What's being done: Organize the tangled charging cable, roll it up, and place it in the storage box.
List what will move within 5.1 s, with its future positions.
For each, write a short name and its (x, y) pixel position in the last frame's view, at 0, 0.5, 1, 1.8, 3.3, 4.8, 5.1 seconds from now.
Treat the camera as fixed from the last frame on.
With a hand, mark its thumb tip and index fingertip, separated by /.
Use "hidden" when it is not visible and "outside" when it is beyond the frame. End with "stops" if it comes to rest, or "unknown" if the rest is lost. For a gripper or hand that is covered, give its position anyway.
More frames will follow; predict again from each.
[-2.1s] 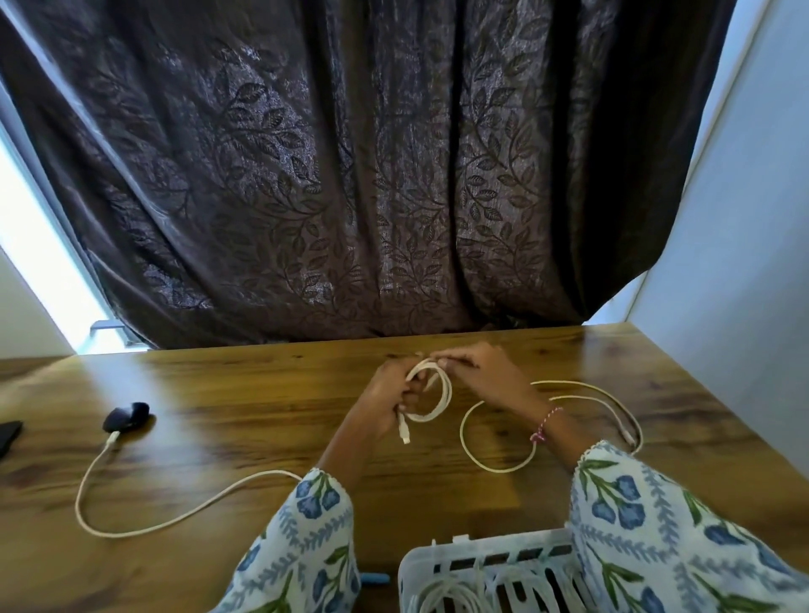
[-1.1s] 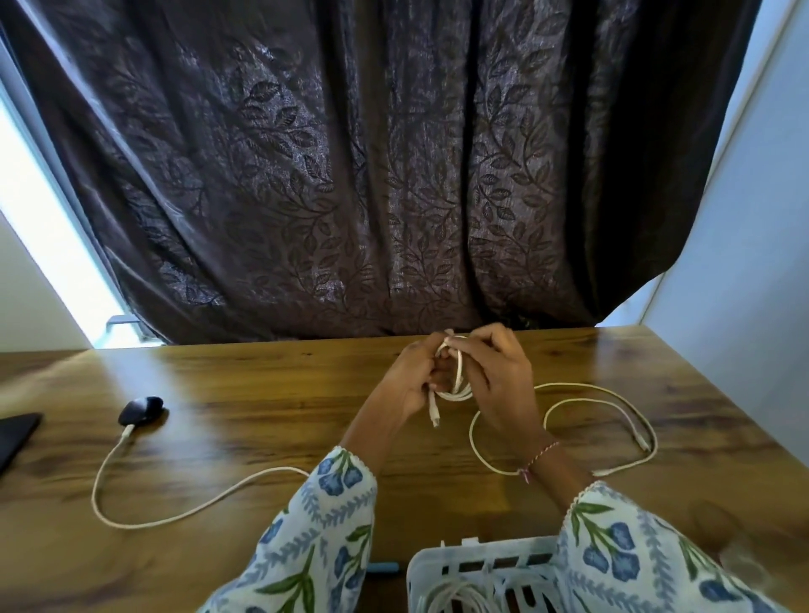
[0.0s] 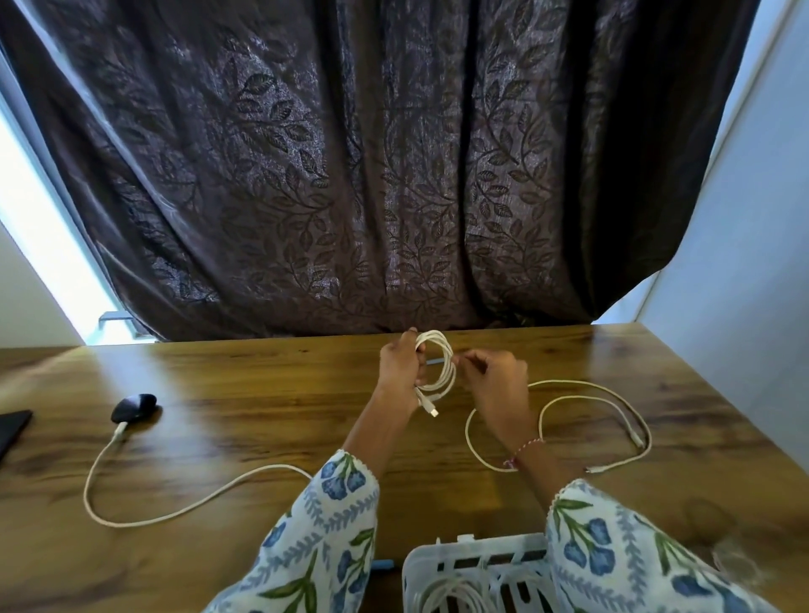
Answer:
white charging cable: (435, 367) (435, 366) (453, 358) (451, 351) (435, 363) (460, 377) (457, 385)
left hand: (414, 333)/(421, 348) (412, 341)/(420, 354) (433, 327)/(444, 355) (440, 340)/(446, 337) (417, 350)/(427, 353) (452, 358)/(466, 363) (438, 369)/(459, 370)
right hand: (455, 356)/(453, 359) (462, 353)/(454, 354) (461, 352)/(452, 352) (456, 350)/(452, 346) (475, 362)/(476, 357) (462, 369)/(462, 367) (481, 373)/(474, 371)

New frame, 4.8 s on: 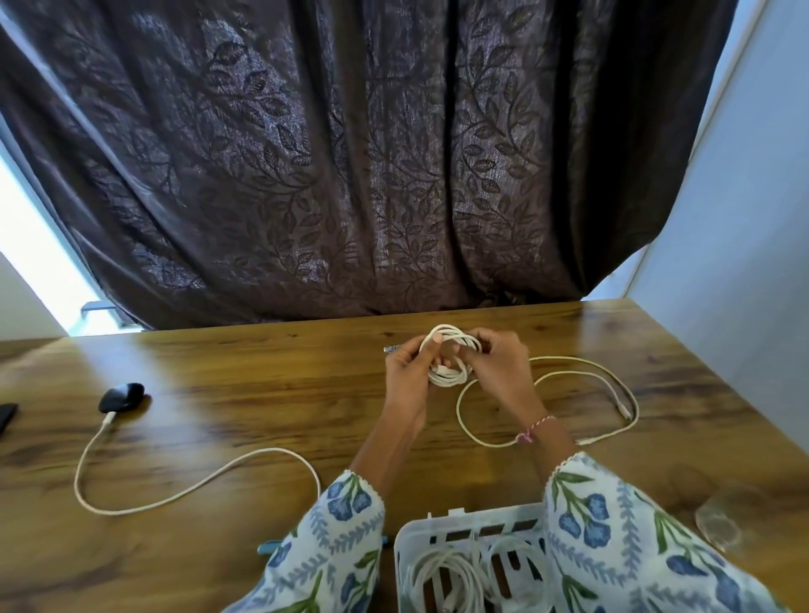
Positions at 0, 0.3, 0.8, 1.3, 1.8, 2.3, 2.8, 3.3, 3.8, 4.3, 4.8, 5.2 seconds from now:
white charging cable: (449, 355) (446, 364) (491, 415) (534, 562) (537, 572) stops
pale yellow charging cable: (551, 394) (551, 394) (551, 394) (551, 394) (551, 394) (551, 394) (542, 388) (561, 385) (528, 382) (514, 370) (507, 304) (499, 303)
left hand: (440, 336)/(454, 340) (427, 348)/(447, 348) (467, 400)/(473, 399) (492, 537)/(504, 538) (512, 496)/(510, 502) (536, 405)/(531, 409) (556, 400)/(554, 408) (552, 368)/(564, 371) (489, 319)/(503, 344) (486, 298)/(502, 335) (388, 258)/(407, 265) (359, 258)/(384, 259)
right hand: (451, 347)/(451, 345) (469, 350)/(462, 348) (508, 396)/(506, 396) (548, 536)/(557, 540) (562, 523)/(561, 524) (595, 429)/(575, 421) (620, 406)/(612, 403) (539, 411)/(526, 403) (506, 332)/(496, 327) (494, 312)/(486, 309) (525, 313)/(517, 303) (535, 319)/(526, 304)

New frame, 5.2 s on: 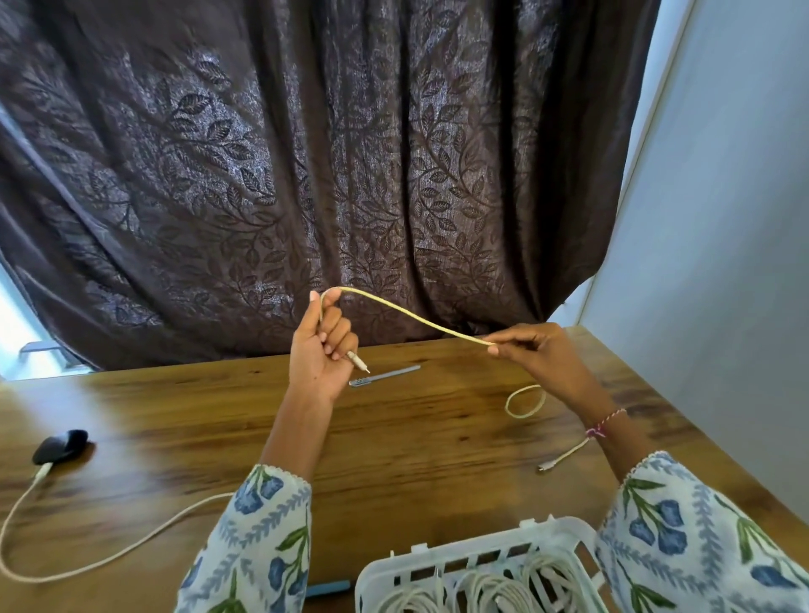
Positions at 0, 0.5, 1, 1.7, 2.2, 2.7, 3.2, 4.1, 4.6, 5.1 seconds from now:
pale yellow charging cable: (455, 335) (449, 366) (451, 375) (415, 368) (373, 365) (410, 383) (429, 397) (398, 397) (345, 382) (418, 418)
left hand: (319, 294)/(343, 295) (433, 332)/(452, 354) (431, 335)/(432, 360) (392, 348)/(386, 368) (336, 339)/(337, 348) (402, 348)/(411, 366) (415, 361)/(412, 380) (379, 353)/(377, 382) (312, 354)/(321, 363) (407, 384)/(416, 401)
right hand: (488, 349)/(479, 335) (446, 337)/(433, 332) (444, 342)/(438, 338) (464, 344)/(458, 336) (444, 387)/(429, 378) (420, 389)/(407, 388) (424, 365)/(414, 352) (460, 373)/(450, 351) (419, 411)/(403, 403) (404, 401)/(395, 395)

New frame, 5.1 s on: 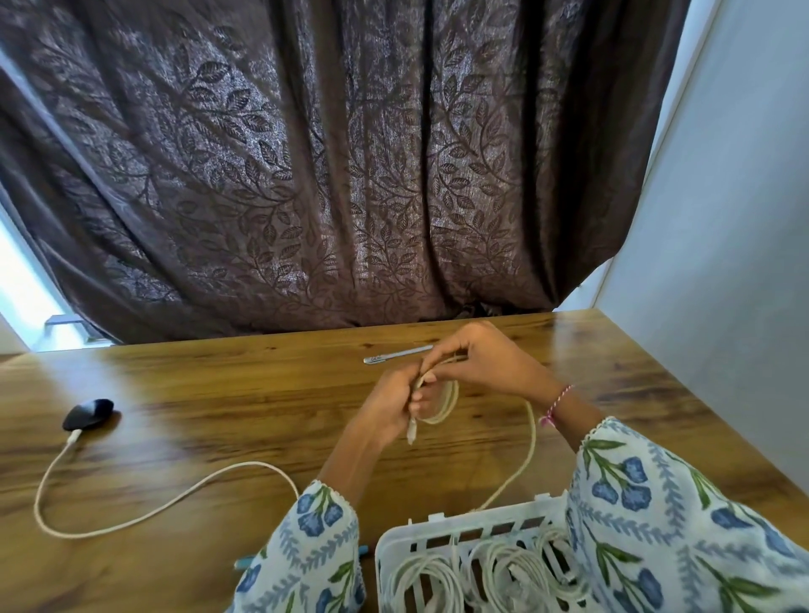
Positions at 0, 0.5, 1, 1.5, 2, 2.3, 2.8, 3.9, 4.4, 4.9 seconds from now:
pale yellow charging cable: (437, 393) (400, 373) (378, 360) (444, 398) (443, 396) (432, 395) (434, 388) (446, 393) (454, 397) (448, 401)
left hand: (425, 361)/(435, 376) (390, 338)/(391, 359) (351, 332)/(358, 344) (434, 370)/(448, 377) (436, 346)/(442, 379) (432, 344)/(429, 377) (443, 339)/(432, 374) (437, 344)/(449, 362) (417, 370)/(419, 373) (445, 391)/(441, 375)
right hand: (423, 376)/(415, 370) (481, 339)/(472, 326) (435, 383)/(421, 378) (428, 381)/(424, 379) (443, 357)/(432, 353) (446, 380)/(432, 370) (453, 386)/(445, 382) (442, 353)/(435, 371) (447, 363)/(450, 380) (442, 364)/(438, 379)

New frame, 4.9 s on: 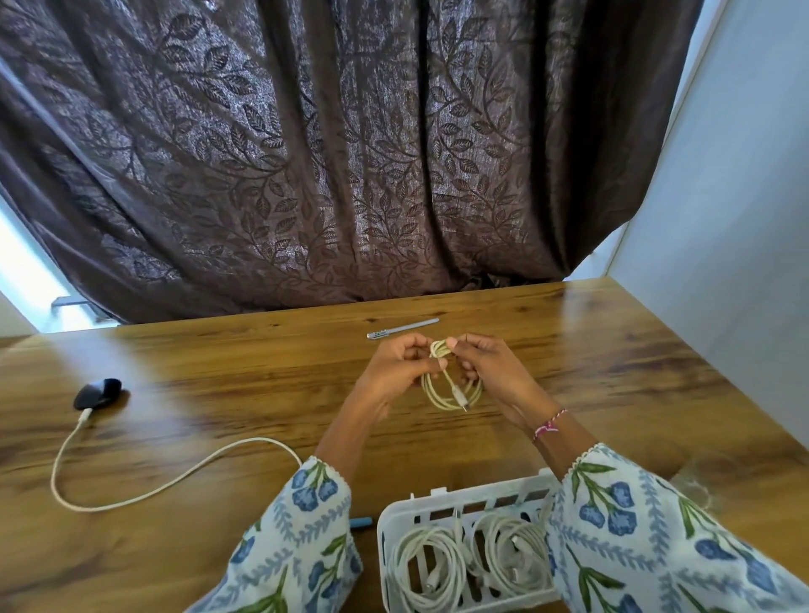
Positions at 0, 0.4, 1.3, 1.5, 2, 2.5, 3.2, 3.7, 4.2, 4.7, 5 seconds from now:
white charging cable: (516, 554) (516, 554) (516, 554) (516, 554) (516, 554) (516, 554) (516, 554) (525, 513) (557, 376) (657, 334) (692, 341)
pale yellow charging cable: (451, 377) (459, 389) (577, 481) (617, 519) (601, 538) (605, 553) (603, 547) (610, 534) hidden hidden hidden
white plastic storage basket: (497, 546) (497, 546) (497, 546) (497, 546) (497, 546) (497, 546) (497, 534) (493, 499) (544, 375) (649, 345) (685, 354)
left hand: (448, 366)/(443, 350) (445, 364)/(446, 367) (523, 453)/(527, 447) (565, 497)/(550, 477) (557, 520)/(535, 496) (566, 514)/(535, 500) (509, 589)/(493, 511) (493, 542)/(510, 483) (528, 381)/(534, 341) (654, 340)/(599, 306) (693, 340)/(649, 316)
right hand: (445, 339)/(440, 354) (448, 350)/(444, 363) (557, 441)/(549, 440) (588, 478)/(587, 471) (578, 491)/(573, 477) (589, 489)/(565, 469) (590, 511)/(573, 505) (587, 554)/(555, 472) (612, 428)/(583, 388) (677, 376)/(672, 343) (700, 375)/(702, 347)

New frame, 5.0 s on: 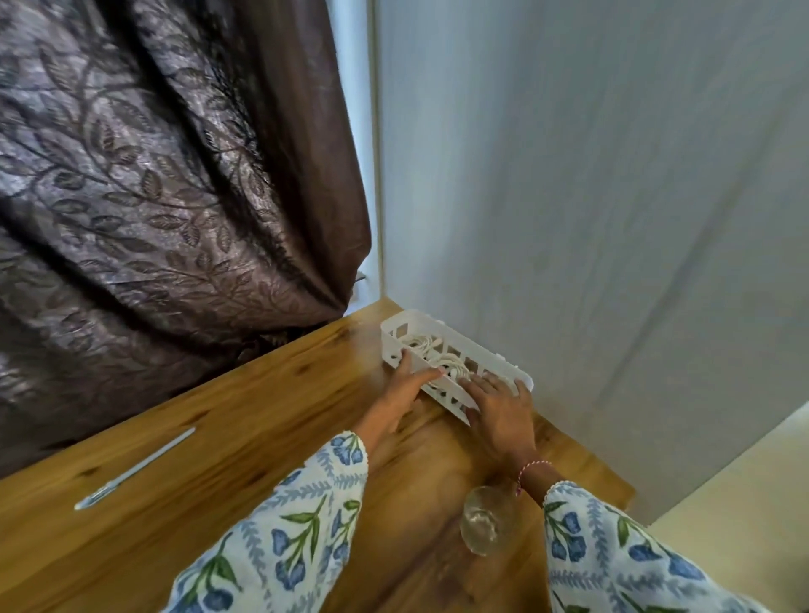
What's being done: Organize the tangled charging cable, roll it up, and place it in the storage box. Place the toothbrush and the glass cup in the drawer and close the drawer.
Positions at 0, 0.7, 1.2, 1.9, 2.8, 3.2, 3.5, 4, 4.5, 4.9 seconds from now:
white plastic storage basket: (455, 365) (455, 359) (470, 375) stops
left hand: (445, 369)/(412, 347) (425, 381)/(380, 377) (367, 483)/(291, 457) outside outside outside outside outside outside outside
right hand: (461, 398)/(458, 367) (454, 398)/(454, 362) (428, 409)/(428, 361) outside outside outside outside outside outside outside

